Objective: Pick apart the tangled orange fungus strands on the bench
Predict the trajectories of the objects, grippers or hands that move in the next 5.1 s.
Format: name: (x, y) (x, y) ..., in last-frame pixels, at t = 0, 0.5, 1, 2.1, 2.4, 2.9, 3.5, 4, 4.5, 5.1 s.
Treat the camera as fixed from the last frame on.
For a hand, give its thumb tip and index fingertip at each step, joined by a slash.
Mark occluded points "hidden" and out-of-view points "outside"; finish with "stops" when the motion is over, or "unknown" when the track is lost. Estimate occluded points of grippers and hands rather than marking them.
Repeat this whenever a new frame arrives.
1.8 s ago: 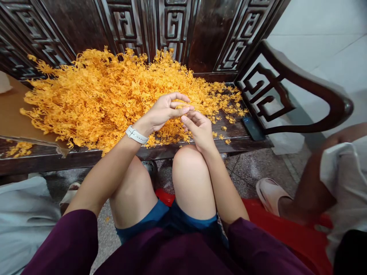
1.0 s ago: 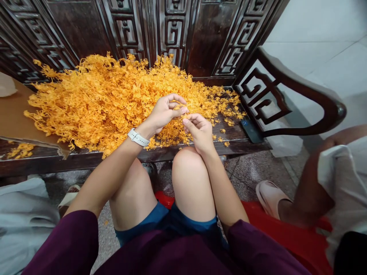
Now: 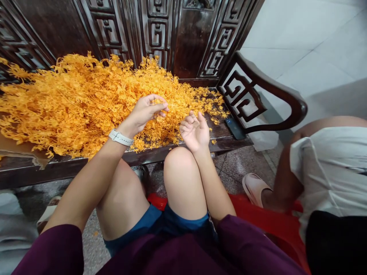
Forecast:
orange fungus strand: (163, 112) (169, 119) (169, 121) (171, 130) (170, 134) (160, 121) (165, 117) (171, 118) (173, 118) (175, 117)
left hand: (170, 106)/(165, 103) (174, 131)/(179, 113) (172, 134)/(181, 114) (174, 136)/(170, 135) (172, 142)/(167, 140) (171, 119)/(163, 116) (166, 102)/(168, 106) (175, 113)/(177, 105) (178, 113)/(178, 109) (179, 121)/(178, 112)
right hand: (199, 109)/(191, 115) (171, 121)/(174, 118) (169, 122)/(174, 121) (179, 127)/(182, 123) (183, 130)/(189, 126) (192, 133)/(188, 137) (181, 118)/(179, 117) (170, 120)/(178, 118) (174, 119)/(178, 125) (176, 122)/(185, 119)

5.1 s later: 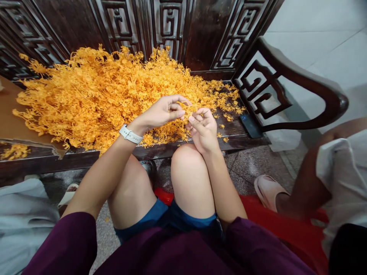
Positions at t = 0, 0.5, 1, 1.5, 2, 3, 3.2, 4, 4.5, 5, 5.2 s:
orange fungus strand: (187, 112) (188, 119) (188, 121) (185, 125) (177, 104) (176, 115) (178, 120) (188, 110) (188, 112) (185, 117) (184, 121)
left hand: (191, 116)/(190, 107) (191, 122)/(191, 110) (191, 123)/(190, 115) (193, 129)/(186, 118) (185, 96)/(181, 88) (184, 101)/(179, 103) (187, 106)/(183, 106) (192, 108)/(186, 102) (189, 114)/(187, 104) (186, 116)/(187, 105) (190, 125)/(190, 109)
right hand: (188, 117)/(198, 114) (190, 124)/(200, 121) (196, 128)/(206, 126) (199, 132)/(209, 128) (198, 128)/(197, 116) (177, 122)/(181, 114) (175, 126)/(173, 117) (194, 112)/(196, 110) (194, 112)/(193, 110) (187, 123)/(194, 114) (186, 130)/(194, 123)

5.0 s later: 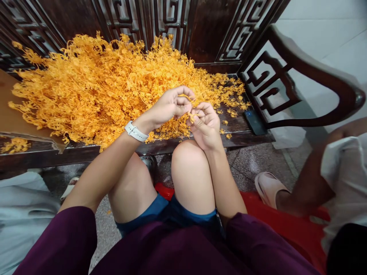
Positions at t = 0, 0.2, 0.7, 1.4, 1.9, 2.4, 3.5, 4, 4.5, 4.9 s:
orange fungus strand: (189, 112) (187, 116) (176, 105) (171, 97) (171, 100) (176, 118) (175, 128) stops
left hand: (190, 111)/(191, 99) (194, 120)/(194, 103) (184, 100)/(178, 91) (167, 71)/(162, 70) (161, 58)/(166, 64) (182, 69)/(188, 106) (194, 111)/(188, 109) (188, 106)/(179, 105) (195, 108)/(186, 110) (195, 104)/(185, 108)
right hand: (191, 118)/(198, 108) (190, 126)/(198, 118) (192, 156)/(192, 153) (200, 108)/(200, 107) (184, 114)/(184, 116) (191, 108)/(189, 102) (186, 114)/(190, 107) (191, 112)/(193, 111) stops

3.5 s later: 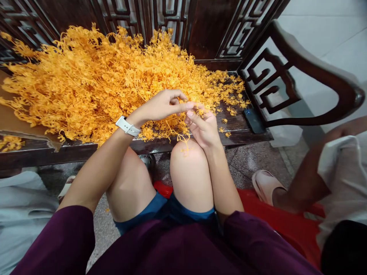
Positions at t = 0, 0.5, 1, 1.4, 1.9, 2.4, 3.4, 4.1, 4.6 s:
orange fungus strand: (175, 126) (172, 125) (173, 124) (173, 124) (174, 125) (165, 124) (174, 123) (171, 124) (162, 119)
left hand: (194, 109)/(188, 106) (188, 104)/(179, 103) (196, 105)/(186, 107) (195, 102)/(185, 106) (197, 102)/(180, 112) (180, 74)/(172, 90) (190, 100)/(186, 107) (191, 104)/(184, 107) (174, 79)/(175, 88)
right hand: (186, 111)/(190, 105) (191, 109)/(193, 109) (191, 110)/(196, 107) (191, 109)/(196, 108) (186, 118)/(194, 105) (182, 136)/(184, 124) (191, 106)/(191, 111) (190, 118)/(188, 125) (176, 142)/(172, 134)

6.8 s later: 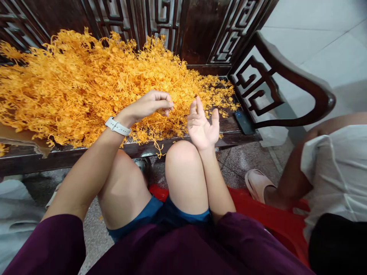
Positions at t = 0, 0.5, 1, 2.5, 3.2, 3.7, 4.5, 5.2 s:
orange fungus strand: (159, 124) (168, 130) (170, 129) (172, 121) (170, 122) (171, 119) (170, 117) (171, 125)
left hand: (175, 106)/(171, 110) (175, 126)/(172, 127) (175, 127)/(172, 128) (177, 130)/(188, 103) (180, 117)/(179, 113) (179, 119)/(179, 114) (191, 116)/(172, 109) (187, 128)/(170, 116)
right hand: (219, 103)/(201, 100) (193, 107)/(188, 112) (187, 116)/(189, 114) (174, 119)/(179, 123) (175, 120)/(178, 125) (176, 118)/(182, 116) (192, 111)/(190, 118) (185, 118)/(185, 120)

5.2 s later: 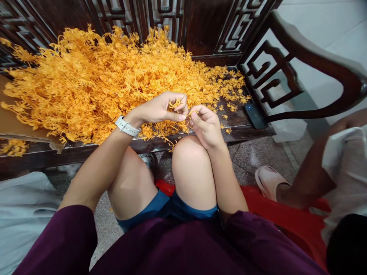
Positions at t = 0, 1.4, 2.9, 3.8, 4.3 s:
orange fungus strand: (175, 119) (176, 122) (177, 129) (167, 119) (172, 114)
left hand: (192, 122)/(174, 111) (183, 129)/(196, 106) (183, 118)/(172, 125) (178, 75)/(173, 90) (189, 72)/(187, 83)
right hand: (190, 112)/(190, 114) (183, 113)/(186, 116) (204, 111)/(206, 115) (206, 104)/(199, 103) (172, 116)/(171, 117)

